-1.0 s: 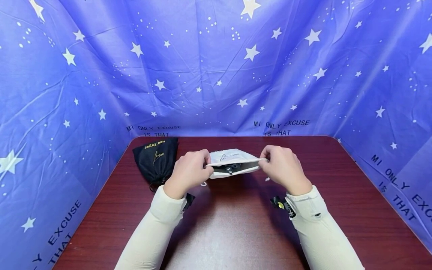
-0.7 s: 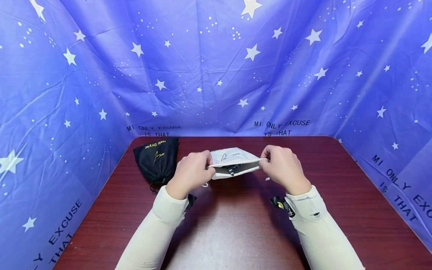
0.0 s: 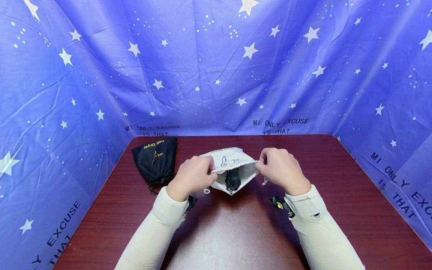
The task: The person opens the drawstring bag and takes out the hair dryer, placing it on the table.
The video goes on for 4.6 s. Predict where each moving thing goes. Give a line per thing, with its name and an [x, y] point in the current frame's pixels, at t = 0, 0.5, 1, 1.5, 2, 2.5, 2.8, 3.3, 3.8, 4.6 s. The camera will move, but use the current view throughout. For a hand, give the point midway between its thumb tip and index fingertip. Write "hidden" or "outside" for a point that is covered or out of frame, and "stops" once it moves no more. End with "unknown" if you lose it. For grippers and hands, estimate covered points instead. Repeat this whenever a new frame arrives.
white drawstring bag: [229, 164] [228, 165] [229, 166] [231, 169] [231, 170] [232, 172] [232, 172] [232, 172] [234, 173] [236, 173]
dark teal hair dryer: [233, 177] [236, 182] [240, 185] [241, 192] [243, 195] [243, 195] [243, 195] [247, 194] [256, 189] [260, 188]
left hand: [217, 175] [221, 182] [227, 189] [231, 196] [234, 198] [217, 169] [212, 162] [211, 161] [208, 162] [210, 168]
right hand: [267, 166] [269, 166] [270, 167] [270, 173] [270, 180] [258, 189] [255, 190] [253, 197] [261, 193] [260, 186]

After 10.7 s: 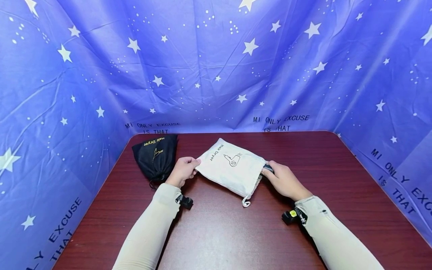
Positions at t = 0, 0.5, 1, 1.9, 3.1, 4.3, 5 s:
right hand: [270, 170] [270, 171] [271, 171] [274, 171] [278, 170] [281, 171] [285, 171]

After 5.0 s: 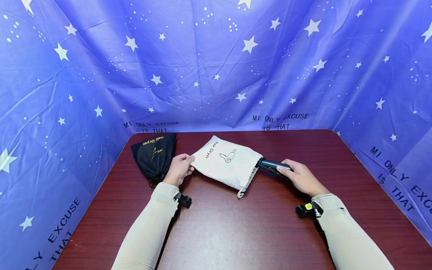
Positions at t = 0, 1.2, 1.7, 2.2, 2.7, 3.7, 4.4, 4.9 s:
right hand: [285, 170] [289, 170] [290, 169] [291, 170] [293, 170] [295, 170] stops

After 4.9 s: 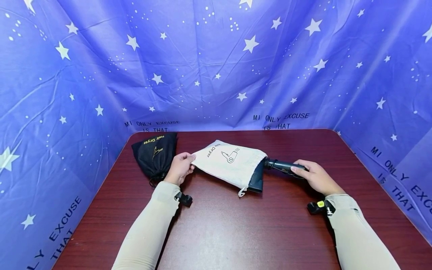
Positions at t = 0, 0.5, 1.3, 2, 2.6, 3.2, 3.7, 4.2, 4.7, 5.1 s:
dark teal hair dryer: [269, 164] [270, 164] [270, 165] [270, 167] [270, 168] [271, 169] [271, 170] [274, 168] [276, 165] [279, 162]
right hand: [298, 171] [299, 171] [300, 170] [299, 171] [299, 171] [300, 171] [301, 171] [304, 170] [308, 170] [310, 168]

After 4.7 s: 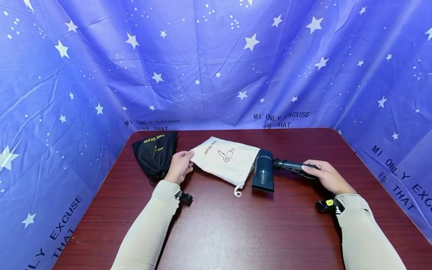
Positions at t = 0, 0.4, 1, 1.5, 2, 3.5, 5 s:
dark teal hair dryer: [277, 164] [279, 161] [287, 152] [299, 145] [314, 141] [331, 141] [331, 140]
left hand: [199, 154] [202, 156] [203, 156] [203, 157] [203, 157] [212, 164] [215, 164]
right hand: [308, 169] [311, 167] [319, 163] [328, 160] [337, 158] [353, 158] [352, 156]

